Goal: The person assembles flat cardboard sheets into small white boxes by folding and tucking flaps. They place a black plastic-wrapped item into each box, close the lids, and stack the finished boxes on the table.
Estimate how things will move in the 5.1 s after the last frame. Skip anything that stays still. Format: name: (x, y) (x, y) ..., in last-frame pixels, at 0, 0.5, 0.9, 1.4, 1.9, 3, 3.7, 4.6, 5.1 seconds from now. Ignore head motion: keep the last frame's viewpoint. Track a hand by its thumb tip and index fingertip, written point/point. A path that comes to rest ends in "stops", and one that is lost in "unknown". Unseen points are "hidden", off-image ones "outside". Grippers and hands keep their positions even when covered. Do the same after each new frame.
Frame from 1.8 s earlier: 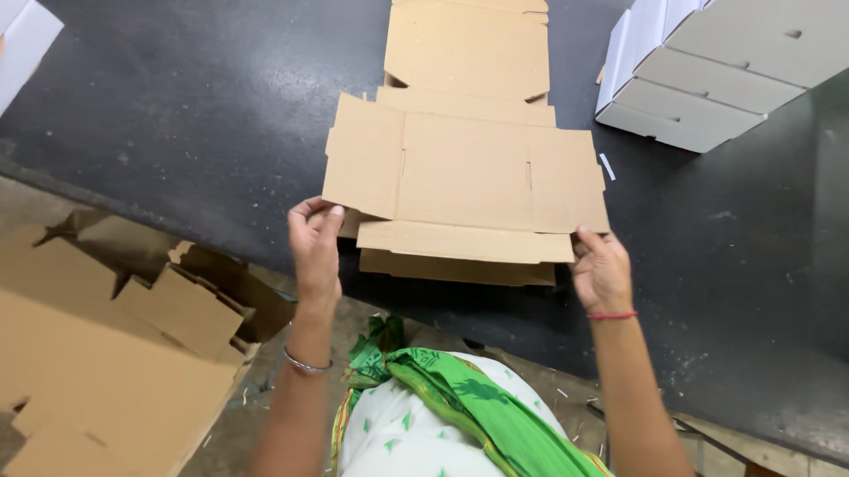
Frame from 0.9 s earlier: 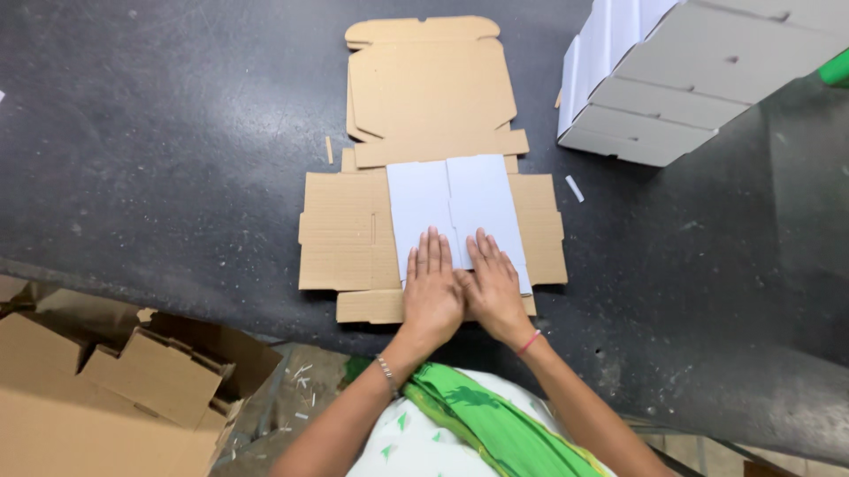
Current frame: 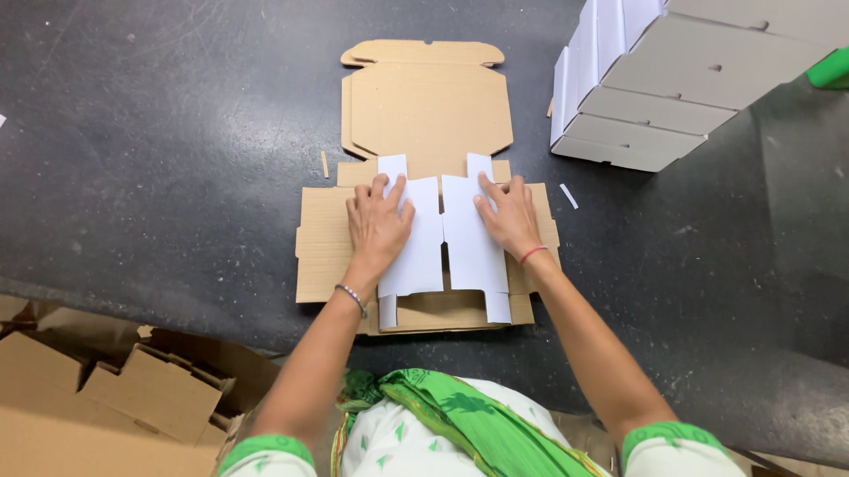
white and brown folding cardboard box: (442, 219) (439, 218) (439, 223) (440, 227) (444, 210) (437, 221) (440, 253) (437, 248) (442, 217)
left hand: (408, 202)/(400, 178) (351, 132)/(374, 168) (307, 319)/(319, 314) (390, 318)/(394, 278) (299, 200)/(323, 181) (334, 204)/(373, 193) (356, 215)/(366, 216) (316, 237)/(359, 216) (363, 233)/(369, 204)
right hand: (477, 201)/(482, 175) (518, 134)/(498, 162) (592, 299)/(568, 303) (453, 357)/(456, 323) (476, 294)/(458, 282) (468, 316)/(450, 304) (537, 193)/(529, 189) (487, 339)/(466, 337) (465, 317)/(407, 301)

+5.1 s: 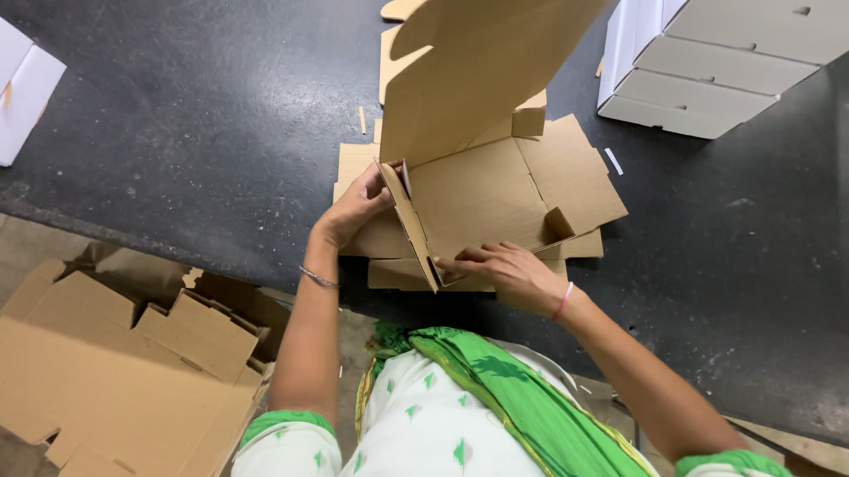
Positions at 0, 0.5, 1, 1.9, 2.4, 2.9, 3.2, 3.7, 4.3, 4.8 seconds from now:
white and brown folding cardboard box: (478, 179) (474, 178) (484, 176) (490, 175) (506, 167) (511, 168) (508, 157) (442, 152) (424, 156) (418, 157)
left hand: (398, 190)/(404, 163) (401, 190)/(404, 163) (420, 180)/(412, 163) (432, 180)/(401, 141) (448, 253)/(441, 232) (467, 234)/(473, 227) (445, 215)/(453, 219) (445, 243)/(440, 228) (452, 247)/(445, 239) (502, 273)/(445, 228)
right hand: (495, 280)/(438, 260) (500, 277)/(435, 258) (492, 275)/(458, 263) (472, 291)/(477, 262) (499, 255)/(489, 236) (484, 243)/(483, 230) (462, 259)/(469, 246) (537, 250)/(519, 220) (532, 226)/(509, 166) (533, 222)/(506, 152)

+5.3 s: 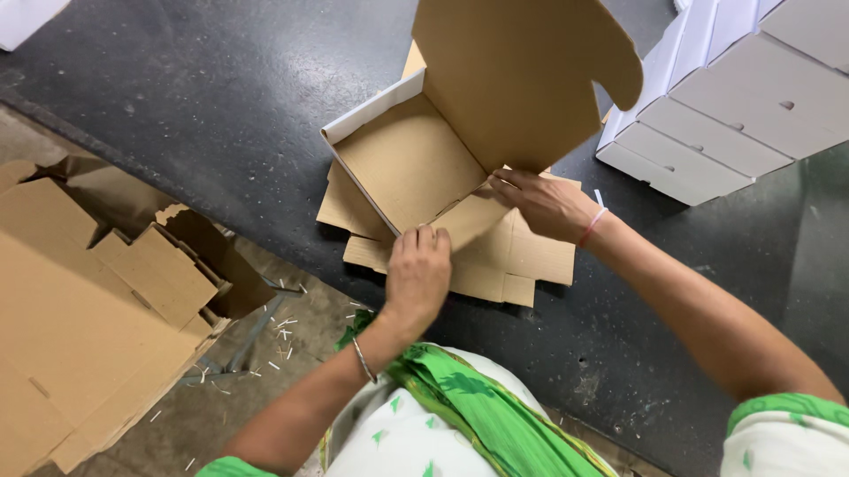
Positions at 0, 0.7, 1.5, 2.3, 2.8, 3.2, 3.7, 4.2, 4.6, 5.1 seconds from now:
white and brown folding cardboard box: (424, 152) (420, 141) (429, 151) (448, 162) (432, 163) (419, 164) (419, 164) (469, 180) (499, 184) (505, 188)
black plastic-wrapped round item: hidden hidden hidden hidden outside outside outside outside (495, 223) (495, 223)
left hand: (445, 259)/(437, 235) (422, 212)/(413, 174) (454, 209)/(442, 212) (508, 227)/(518, 198) unknown
right hand: (529, 206)/(494, 179) (482, 164)/(451, 162) (452, 220)/(455, 204) (563, 330)/(572, 310) outside outside outside outside (569, 202)/(585, 199) (597, 152)/(612, 137)

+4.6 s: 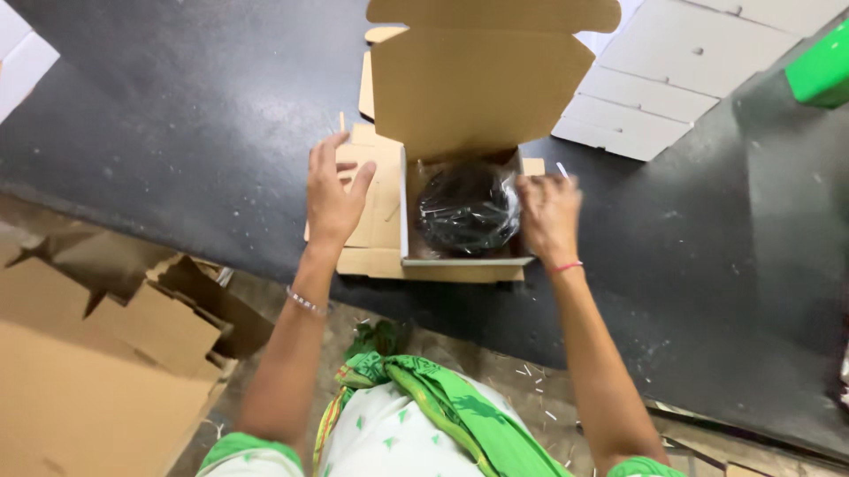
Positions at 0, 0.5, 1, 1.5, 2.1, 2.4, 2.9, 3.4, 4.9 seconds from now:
white and brown folding cardboard box: (462, 179) (468, 182) (459, 222) (461, 182) (462, 118) (465, 120) (468, 122) (462, 124) (469, 129)
left hand: (373, 166)/(347, 136) (419, 111)/(402, 92) (404, 285)/(405, 234) (391, 188)/(368, 144) (394, 45)/(394, 47) (400, 30)/(395, 40) (405, 50)/(399, 56) (396, 115)/(397, 52) (402, 116)/(400, 68)
right hand: (530, 181)/(544, 176) (544, 130)/(555, 114) (529, 278)/(519, 222) (549, 191)/(545, 151) (569, 80)/(568, 80) (566, 70)/(561, 69) (562, 82)/(564, 56) (551, 128)/(563, 58) (566, 96)/(568, 76)

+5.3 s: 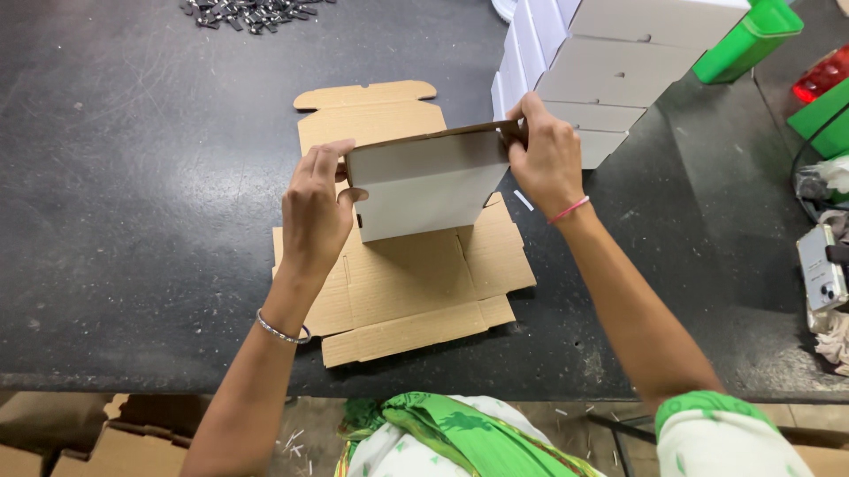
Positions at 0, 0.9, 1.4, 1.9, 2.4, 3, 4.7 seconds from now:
left hand: (361, 190)/(351, 149) (364, 188)/(350, 145) (365, 194)/(349, 148) (351, 179)/(356, 168) (359, 214)/(356, 210) (392, 212)/(368, 159) (403, 71)/(377, 39)
right hand: (515, 134)/(517, 121) (505, 125)/(509, 108) (500, 163)/(503, 111) (508, 149)/(497, 135) (488, 179)/(493, 178) (549, 202)/(516, 212) (700, 64)/(691, 68)

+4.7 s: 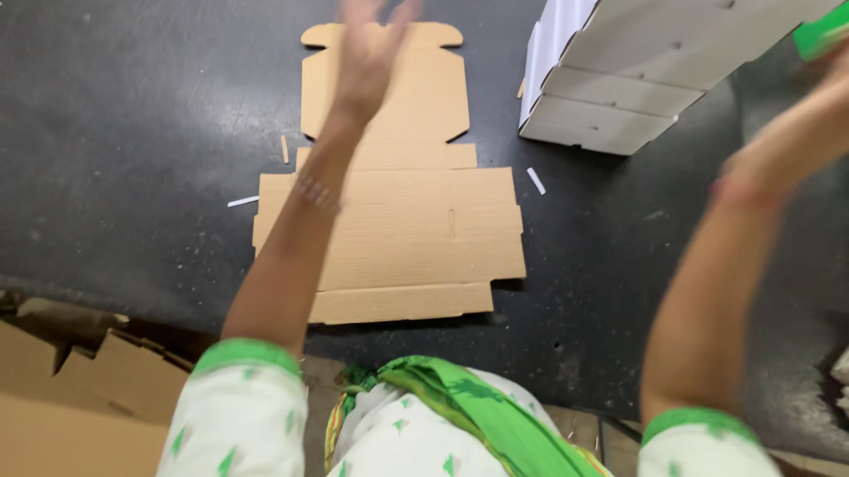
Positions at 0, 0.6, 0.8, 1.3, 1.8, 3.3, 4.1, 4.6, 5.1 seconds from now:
flat die-cut cardboard box sheet: (391, 212) (391, 212) (394, 214) (406, 219) (414, 212) (413, 217) (396, 225) (386, 224) (405, 217)
left hand: (412, 9)/outside (291, 255)/(266, 241) (291, 254)/(268, 237) (294, 270)/(310, 249) (423, 286)/(396, 233) (357, 148)/(360, 162) (378, 349)/(376, 319) (339, 306)/(338, 261) (307, 143)/(344, 132)
right hand: (792, 37)/(780, 40) (525, 242)/(545, 226) (528, 237)/(544, 217) (526, 250)/(515, 239) (429, 269)/(463, 227) (482, 144)/(471, 171) (456, 344)/(456, 321) (419, 317)/(403, 294) (444, 295)/(430, 285)

